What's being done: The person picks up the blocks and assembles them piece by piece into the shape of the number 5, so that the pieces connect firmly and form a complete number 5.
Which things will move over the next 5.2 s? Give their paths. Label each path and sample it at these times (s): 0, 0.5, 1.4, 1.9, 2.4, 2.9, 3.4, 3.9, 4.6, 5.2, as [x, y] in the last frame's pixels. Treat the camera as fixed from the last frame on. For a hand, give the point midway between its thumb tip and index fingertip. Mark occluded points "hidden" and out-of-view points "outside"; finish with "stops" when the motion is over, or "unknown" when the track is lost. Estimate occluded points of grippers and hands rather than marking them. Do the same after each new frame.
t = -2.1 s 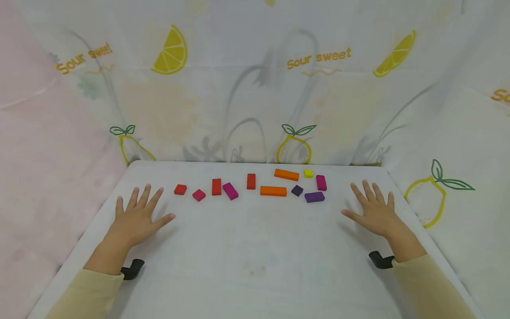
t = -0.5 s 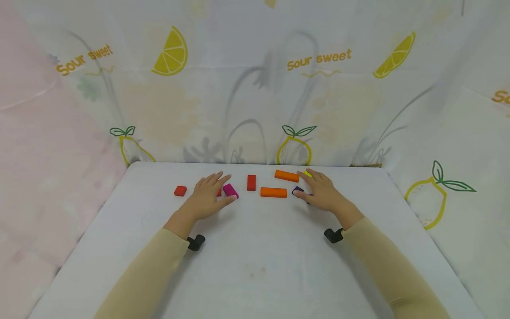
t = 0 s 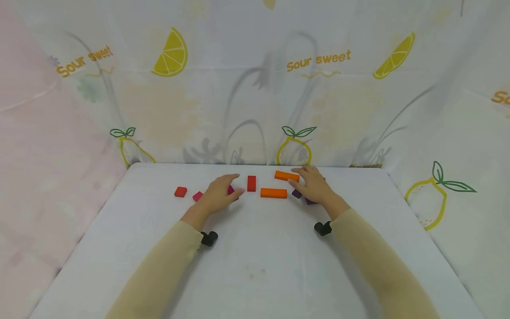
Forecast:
long orange block: [287, 176] [287, 176] [286, 177] [280, 180] [274, 181] stops
left hand: [237, 183] [244, 180] [249, 183] [251, 185] stops
right hand: [286, 176] [285, 173] [287, 177] [281, 180] [274, 181] [273, 181] [273, 181] [273, 181] [273, 181] [292, 171]

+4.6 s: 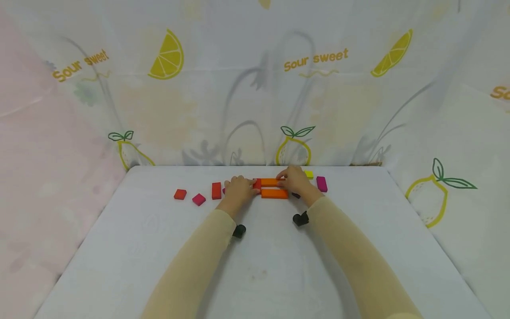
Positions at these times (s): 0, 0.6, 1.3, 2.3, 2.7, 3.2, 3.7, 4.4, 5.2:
small yellow block: [308, 175] [308, 175] [308, 175] [295, 181] [292, 181] stops
right hand: [273, 182] [291, 171] [305, 175] [291, 181] [288, 181] stops

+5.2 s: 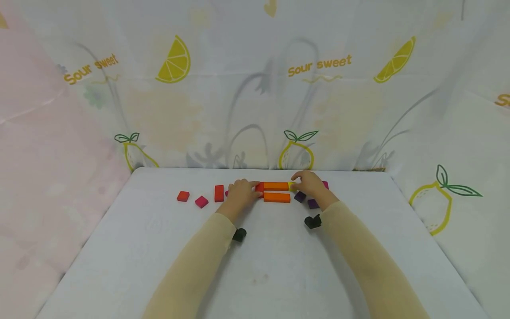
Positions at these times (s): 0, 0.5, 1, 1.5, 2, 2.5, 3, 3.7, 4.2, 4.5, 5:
red rectangular block: [219, 193] [219, 193] [219, 193] [219, 193] [218, 194] [218, 194] [219, 193] [243, 200] [253, 205] stops
left hand: [256, 190] [246, 186] [224, 187] [217, 191] [214, 193] [214, 195] [215, 194] [239, 202] [249, 207] [251, 208] [252, 210]
right hand: [288, 184] [285, 188] [283, 193] [281, 196] [282, 199] [282, 202] [284, 205] stops

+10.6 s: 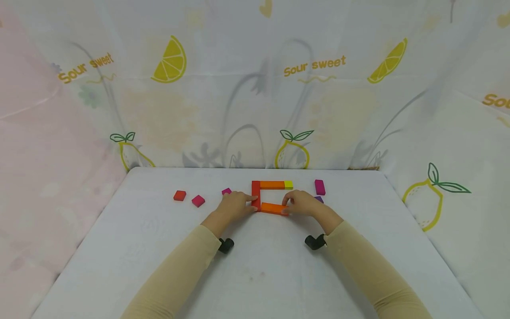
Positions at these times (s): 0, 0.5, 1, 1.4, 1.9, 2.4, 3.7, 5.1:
small dark purple square block: hidden [295, 196] [295, 196] [296, 195] [296, 195] [294, 197] [294, 209] [293, 212]
right hand: [278, 211] [281, 205] [291, 197] [295, 195] [294, 196] [292, 198] [292, 210] [291, 212]

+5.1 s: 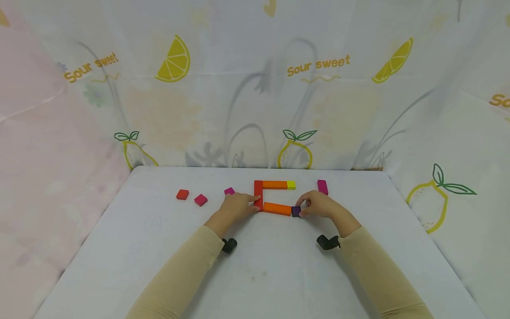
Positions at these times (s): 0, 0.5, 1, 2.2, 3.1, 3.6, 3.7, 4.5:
purple rectangular block: [308, 202] [308, 202] [315, 201] [317, 206] [314, 221] [312, 223] stops
right hand: [293, 212] [294, 211] [305, 201] [316, 207] [314, 224] [311, 221] [311, 221] [307, 228]

